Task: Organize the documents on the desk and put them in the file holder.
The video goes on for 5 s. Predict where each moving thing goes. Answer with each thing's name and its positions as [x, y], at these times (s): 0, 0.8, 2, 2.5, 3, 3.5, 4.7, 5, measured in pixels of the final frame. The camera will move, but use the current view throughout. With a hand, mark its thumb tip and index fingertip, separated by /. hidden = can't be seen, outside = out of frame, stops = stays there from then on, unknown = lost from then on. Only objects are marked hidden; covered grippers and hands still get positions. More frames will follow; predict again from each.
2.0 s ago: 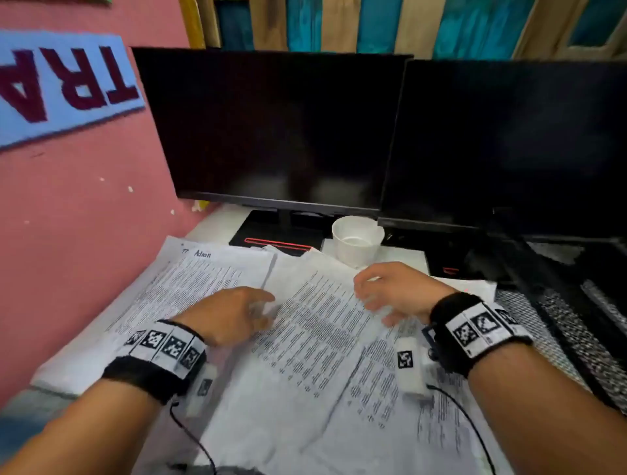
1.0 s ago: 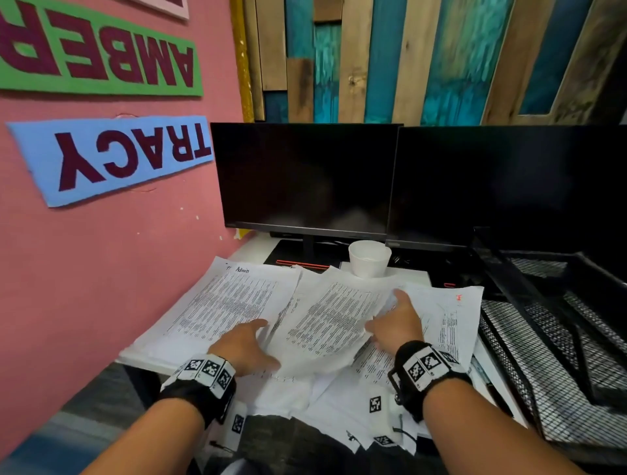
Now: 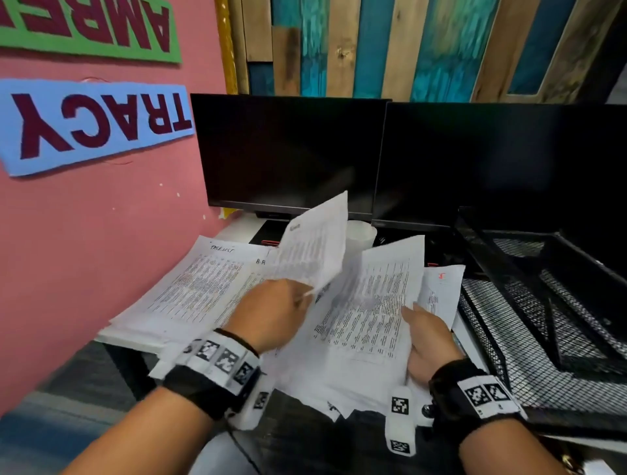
stack of printed papers: [364, 313] [361, 325] [364, 332] [356, 333] [356, 332] [360, 329] [384, 322] [380, 312]
printed sheet marked Admin: [312, 245] [360, 303] hidden hidden hidden hidden hidden hidden
printed sheet marked H.R.: [250, 279] [268, 311] [351, 326] [350, 327] [352, 328] [355, 325] hidden hidden
printed sheet marked TASK LIST: [191, 289] [191, 289] [191, 289] [191, 289] [213, 282] [323, 252] [385, 316] [381, 304]
printed sheet marked IT: [293, 291] [293, 291] [293, 291] [293, 291] [293, 291] hidden [293, 280] [261, 243]
left hand: [307, 292]/[292, 315] [244, 315]/[236, 295] [311, 317]/[314, 306] [221, 328]/[221, 295] [191, 310]/[197, 315] [313, 302]/[318, 315] [249, 276]/[244, 286] [215, 264]/[216, 268]
right hand: [401, 313]/[392, 305] [403, 327]/[393, 313] [394, 311]/[384, 309] [401, 334]/[389, 316] [404, 333]/[391, 316] [397, 329]/[386, 314] [414, 337]/[403, 316] [407, 328]/[398, 306]

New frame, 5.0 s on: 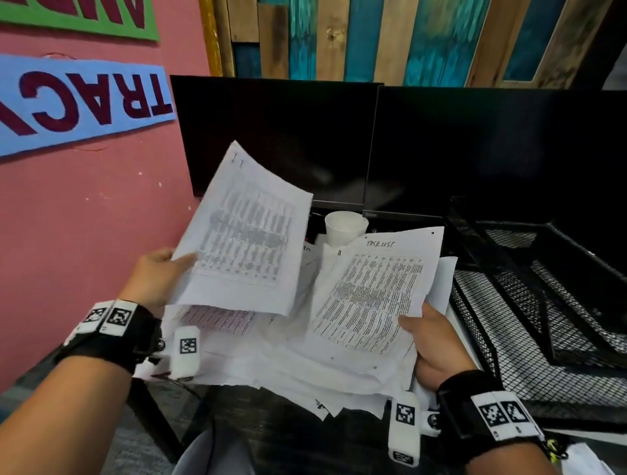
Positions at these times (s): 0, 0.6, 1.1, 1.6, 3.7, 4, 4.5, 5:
stack of printed papers: [370, 306] [353, 269] [348, 235] [355, 268] [561, 271] stops
stack of printed papers: hidden hidden hidden hidden [351, 313] [351, 313] [347, 316] [380, 295]
printed sheet marked IT: [247, 235] [339, 248] [341, 230] [354, 265] [561, 271] stops
left hand: [198, 257]/[199, 261] [300, 293]/[303, 259] [311, 252]/[302, 220] [316, 246]/[323, 234] [269, 352]/[275, 336] [289, 344]/[290, 334] [284, 345]/[291, 333] [280, 367]/[284, 325]
right hand: [398, 321]/[389, 299] [392, 273]/[387, 261] [394, 239]/[403, 217] [405, 266]/[415, 244] outside [467, 253]/[467, 231] [398, 307]/[420, 292] [421, 304]/[413, 286]

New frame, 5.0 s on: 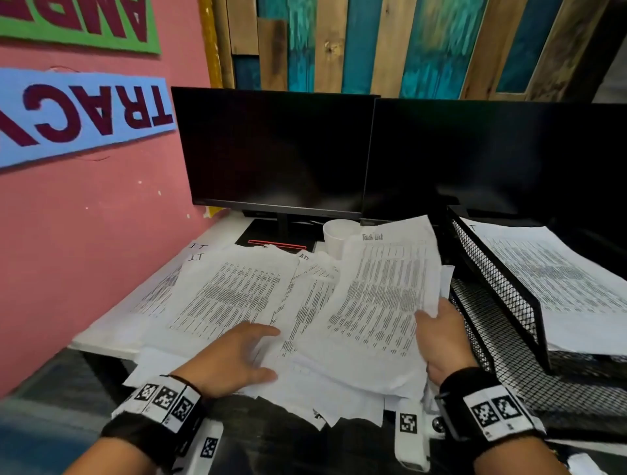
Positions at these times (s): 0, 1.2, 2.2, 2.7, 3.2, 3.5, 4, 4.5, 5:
stack of printed papers: [377, 304] [347, 310] [254, 319] [252, 319] [262, 337] [290, 331] [301, 327] [263, 312] [269, 316]
printed table sheet: hidden hidden [346, 322] [396, 281] [306, 301] [300, 303] [306, 303] [261, 293] [268, 299]
printed sheet with blue ADMIN heading: hidden hidden [407, 306] [407, 306] [407, 306] [407, 306] [407, 306] [391, 336] [388, 312]
left hand: [278, 377]/[281, 334] [287, 301]/[300, 306] [217, 316]/[218, 317] [216, 311]/[215, 313] [243, 291]/[253, 308] [248, 297]/[262, 308] [256, 319]/[263, 319] [216, 306]/[217, 308] [219, 312]/[223, 313]
right hand: [418, 312]/[410, 295] [404, 314]/[388, 307] [369, 328]/[377, 321] [449, 289]/[441, 281] [359, 303]/[353, 300] [348, 303]/[344, 300] [357, 297]/[350, 292] [407, 313]/[410, 301] [415, 299]/[419, 319]

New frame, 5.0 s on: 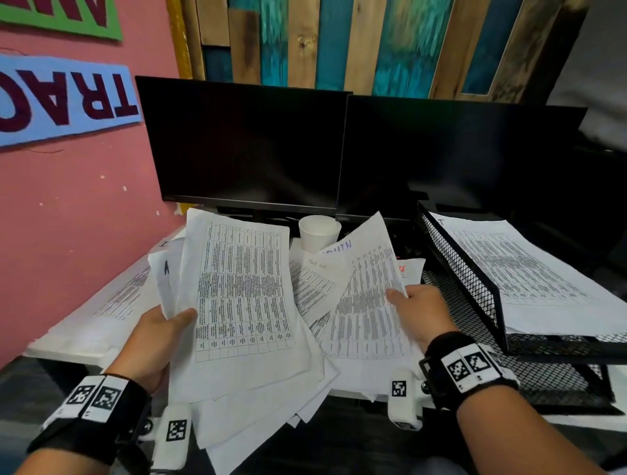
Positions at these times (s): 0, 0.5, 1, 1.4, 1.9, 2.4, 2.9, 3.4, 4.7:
stack of printed papers: [245, 313] [255, 312] [272, 323] [281, 322] [263, 320] [267, 322] [264, 321] [289, 309] [305, 268]
printed table sheet: [243, 296] [256, 293] hidden hidden hidden hidden hidden hidden hidden
printed sheet with blue ADMIN heading: [361, 304] [388, 237] [298, 297] [285, 309] [265, 309] [269, 312] [268, 311] hidden hidden
printed sheet marked HR: hidden [360, 346] [360, 346] [360, 346] [363, 322] [360, 316] [383, 219] [304, 299] [307, 268]
left hand: [191, 311]/[196, 312] [210, 307]/[213, 310] [228, 305]/[237, 302] [229, 312]/[237, 314] [215, 308]/[222, 308] [216, 310]/[225, 313] [214, 312]/[222, 311] [225, 279]/[231, 286] [247, 220]/[259, 214]
right hand: [387, 291]/[392, 310] [423, 232]/[405, 233] [334, 282]/[341, 300] [324, 290]/[331, 299] [377, 301]/[387, 287] [379, 312]/[386, 301] [432, 229]/[428, 223] [355, 295]/[351, 289] [378, 245]/[371, 239]

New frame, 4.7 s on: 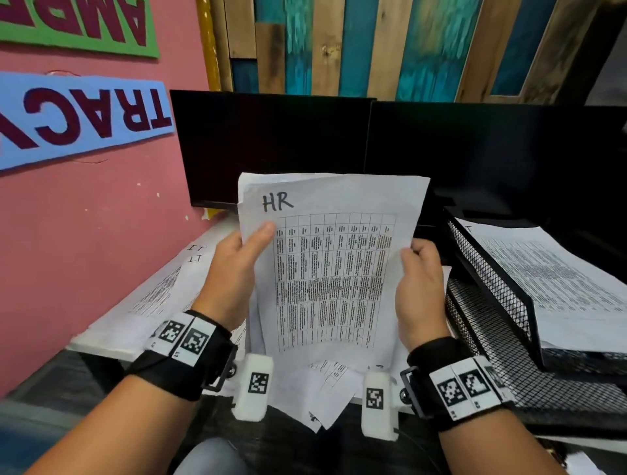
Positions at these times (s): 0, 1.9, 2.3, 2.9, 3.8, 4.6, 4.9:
stack of printed papers: [328, 274] hidden hidden [546, 281] stops
paper stack with red-lettered sheet: [430, 285] [430, 285] [430, 285] [430, 285] [430, 251] [331, 334] [341, 336]
printed sheet marked HR: [331, 274] hidden hidden [546, 281] stops
printed table sheet: hidden [241, 295] [241, 295] [241, 295] [241, 295] [233, 298] [295, 276]

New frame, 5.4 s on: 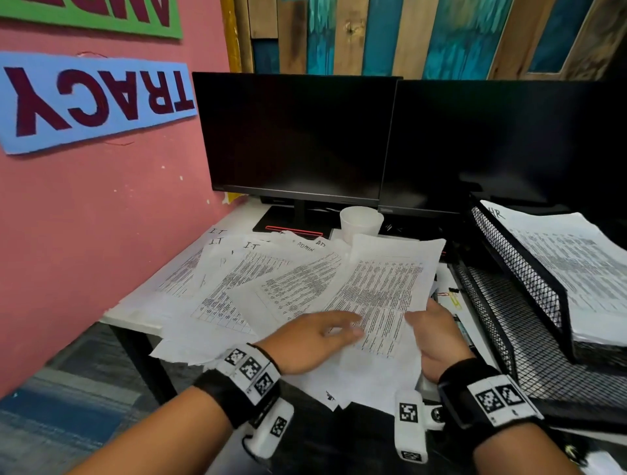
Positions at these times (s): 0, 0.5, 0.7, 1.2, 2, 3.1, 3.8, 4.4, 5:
paper stack with red-lettered sheet: [377, 313] [369, 315] [370, 314] [380, 318] [370, 319] [368, 317] [387, 300] [383, 309] [388, 325]
printed table sheet: [377, 299] [370, 307] [371, 306] [383, 312] hidden hidden hidden hidden hidden
printed sheet with faint heading: [294, 289] [296, 282] [303, 281] [272, 250] [369, 312] [367, 313] hidden hidden hidden
printed sheet marked IT: [235, 279] [235, 279] [235, 279] [235, 279] [235, 279] [265, 283] [392, 291] [389, 305] [395, 323]
printed sheet with small ADMIN heading: hidden hidden hidden hidden [302, 245] [302, 245] [302, 245] [277, 275] [369, 274]
left hand: [363, 329]/[364, 312] [266, 304]/[261, 268] [267, 306]/[266, 283] [216, 265]/[225, 266] [298, 306]/[304, 306] [250, 289]/[232, 314] [403, 355]/[406, 335] [253, 316]/[263, 320] [356, 317]/[371, 311]
right hand: [400, 317]/[391, 296] [407, 318]/[397, 298] [410, 319]/[399, 298] [420, 325]/[410, 301] [421, 325]/[407, 303] [414, 328]/[404, 305] [411, 318]/[403, 299] [420, 321]/[411, 302] [419, 313]/[410, 301]

